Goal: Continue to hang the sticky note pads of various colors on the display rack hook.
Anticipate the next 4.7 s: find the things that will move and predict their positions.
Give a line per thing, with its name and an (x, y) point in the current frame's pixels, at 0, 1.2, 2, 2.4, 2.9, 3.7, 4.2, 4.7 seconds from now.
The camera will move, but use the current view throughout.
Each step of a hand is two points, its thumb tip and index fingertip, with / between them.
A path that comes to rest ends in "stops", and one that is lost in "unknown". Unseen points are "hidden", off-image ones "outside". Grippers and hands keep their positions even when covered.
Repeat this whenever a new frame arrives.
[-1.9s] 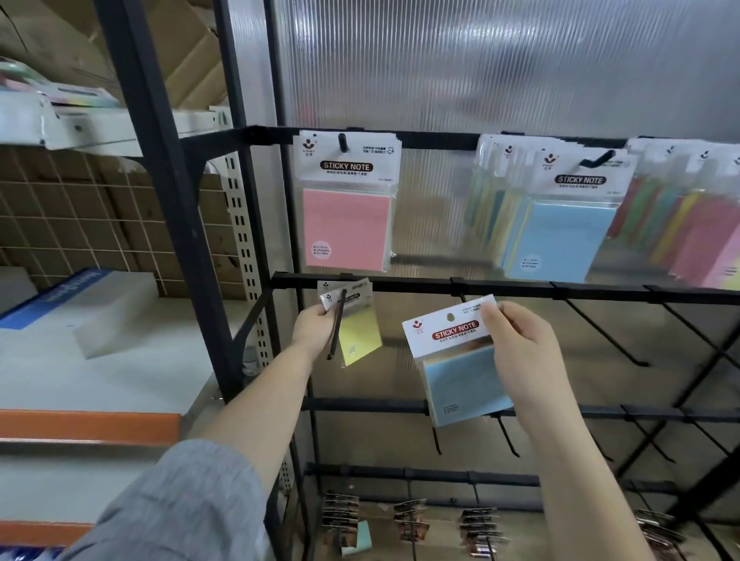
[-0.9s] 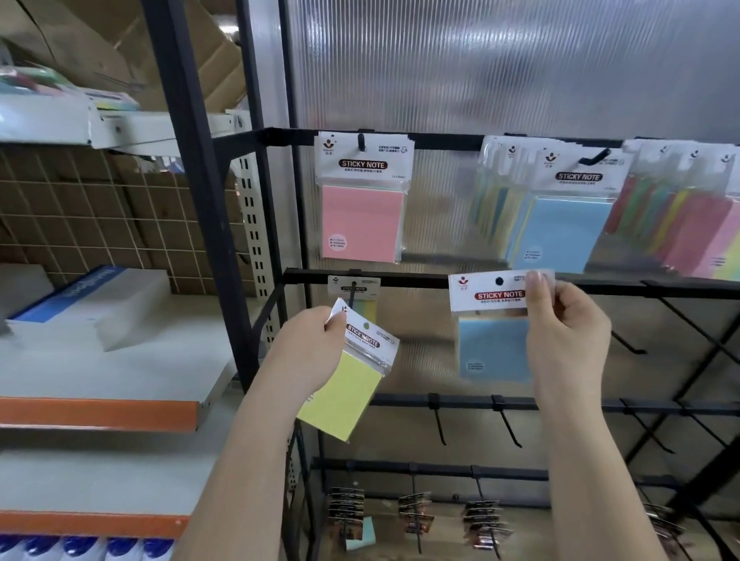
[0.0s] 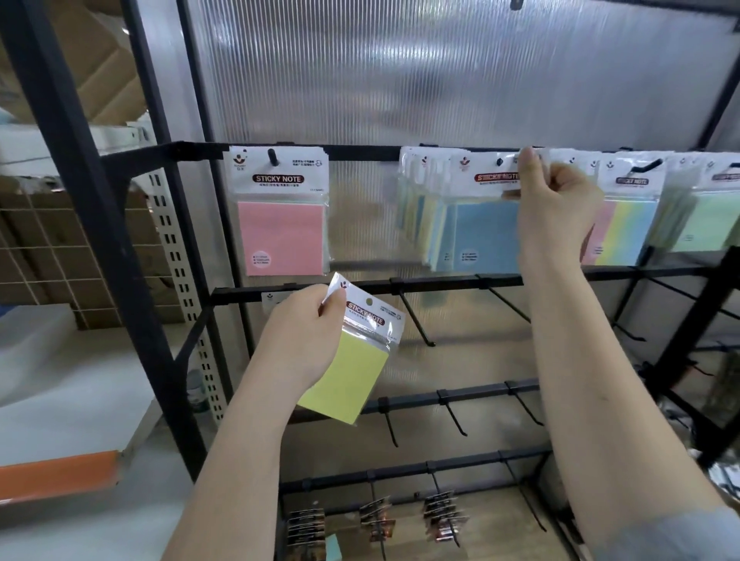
blue sticky note pack: (486, 214) (469, 219) stops
yellow sticky note pack: (353, 353) (455, 346) outside outside outside outside outside outside
left hand: (338, 282)/(322, 321) (443, 266)/(432, 315) outside outside outside outside outside outside
right hand: (524, 151)/(548, 194) (629, 334)/(609, 316) outside outside outside outside outside outside

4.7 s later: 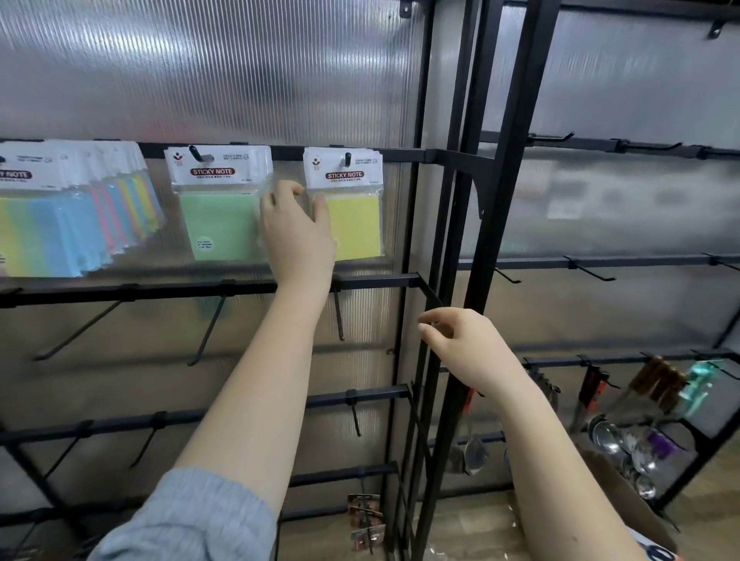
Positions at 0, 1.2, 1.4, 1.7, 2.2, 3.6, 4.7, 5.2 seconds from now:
left hand: (315, 190)/(302, 192) outside outside outside outside outside outside outside
right hand: (420, 320)/(414, 306) outside outside outside outside outside outside outside

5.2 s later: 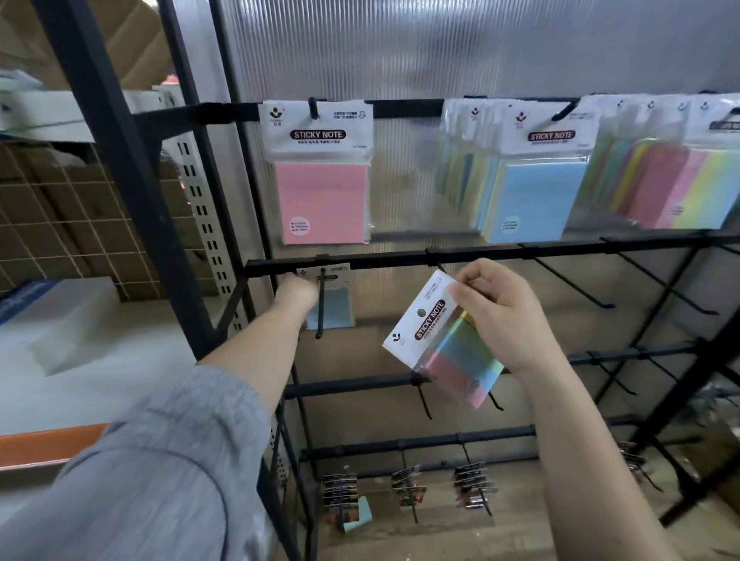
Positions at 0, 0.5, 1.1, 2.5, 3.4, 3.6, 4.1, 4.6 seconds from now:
rainbow striped sticky note pack: (449, 340) (462, 345) (464, 373) outside (709, 163) (693, 166) stops
blue sticky note pack: (330, 297) (322, 312) (292, 390) outside (710, 308) (691, 302) (619, 205) (599, 164)
left hand: (314, 274)/(295, 279) (306, 271)/(310, 280) (293, 316)/(302, 332) (607, 284)/(592, 313) (599, 221)/(620, 256) (591, 217)/(613, 250) (581, 119)/(565, 145) (557, 85)/(574, 119)
right hand: (452, 281)/(454, 295) (484, 289)/(477, 300) (503, 321)/(500, 337) outside outside outside outside (691, 244)/(683, 238)

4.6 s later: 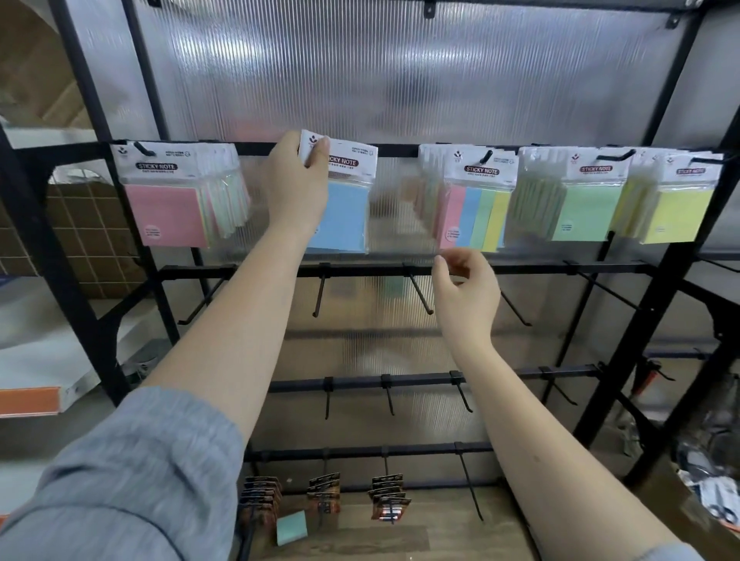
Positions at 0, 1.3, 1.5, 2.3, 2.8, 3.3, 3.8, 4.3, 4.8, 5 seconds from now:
left hand: (317, 139)/(315, 162) (125, 175)/(125, 162) (108, 154)/(117, 147) (181, 144)/(194, 146) (179, 144)/(189, 152) (192, 145)/(200, 146) (187, 156)/(197, 149) (191, 147)/(194, 153) (178, 140)/(190, 147) (176, 139)/(188, 145)
right hand: (440, 257)/(438, 253) (317, 235)/(309, 228) (235, 215)/(236, 204) (177, 198)/(200, 198) (169, 198)/(194, 198) (182, 200)/(202, 196) (183, 200)/(203, 198) (183, 200)/(197, 182) (184, 202)/(188, 188) (194, 206)/(201, 187)

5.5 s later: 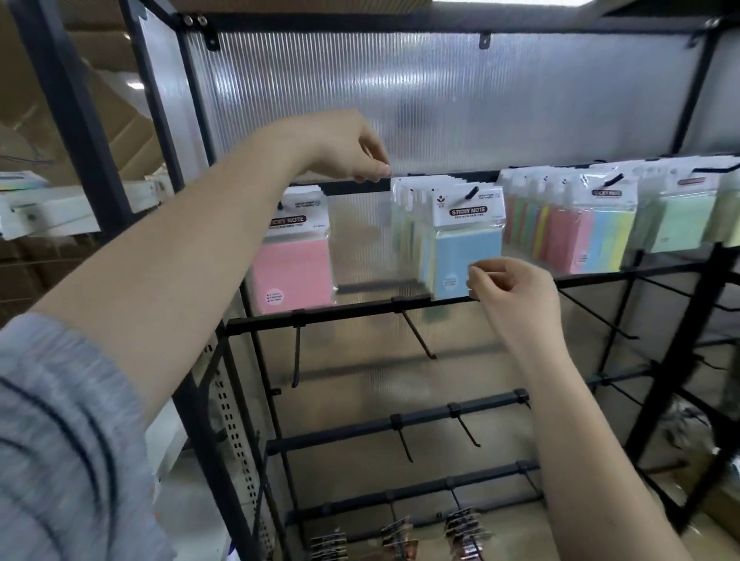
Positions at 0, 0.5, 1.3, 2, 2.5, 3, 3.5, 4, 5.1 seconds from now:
left hand: (392, 171)/(391, 175) (569, 165)/(554, 173) (682, 157)/(669, 166) (643, 150)/(650, 157) (643, 161)/(625, 167) (631, 156)/(615, 157) (618, 168)/(612, 166) (671, 156)/(664, 160) (703, 159)/(673, 167)
right hand: (473, 266)/(465, 268) (640, 267)/(634, 272) (682, 199)/(675, 197) outside/(708, 189) (715, 212)/(727, 193) (733, 201)/(734, 202) outside outside outside

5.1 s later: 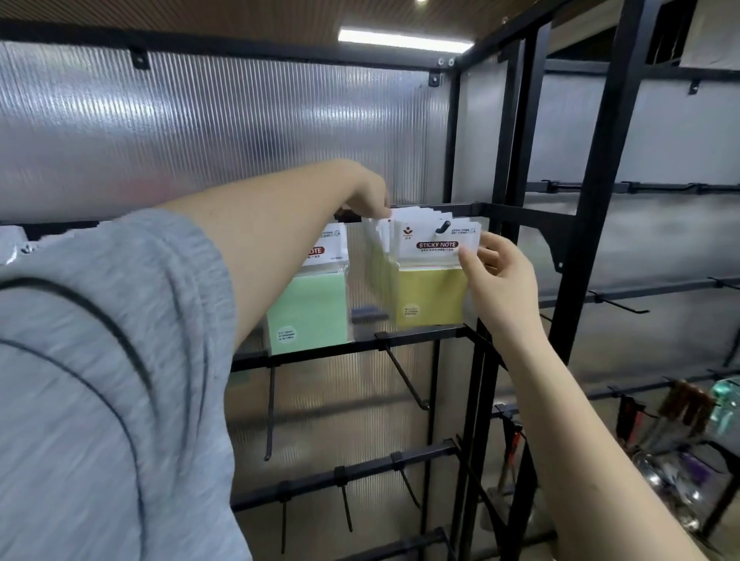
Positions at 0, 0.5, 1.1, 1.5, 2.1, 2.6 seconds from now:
left hand: (387, 213)/(372, 220) (372, 223)/(371, 226) (367, 207)/(366, 215) (366, 217)/(363, 221) (377, 211)/(377, 214) (298, 214)/(303, 220)
right hand: (464, 242)/(464, 230) (470, 253)/(471, 242) (458, 270)/(468, 248) (460, 270)/(465, 251) (462, 270)/(470, 248) (350, 299)/(361, 265)

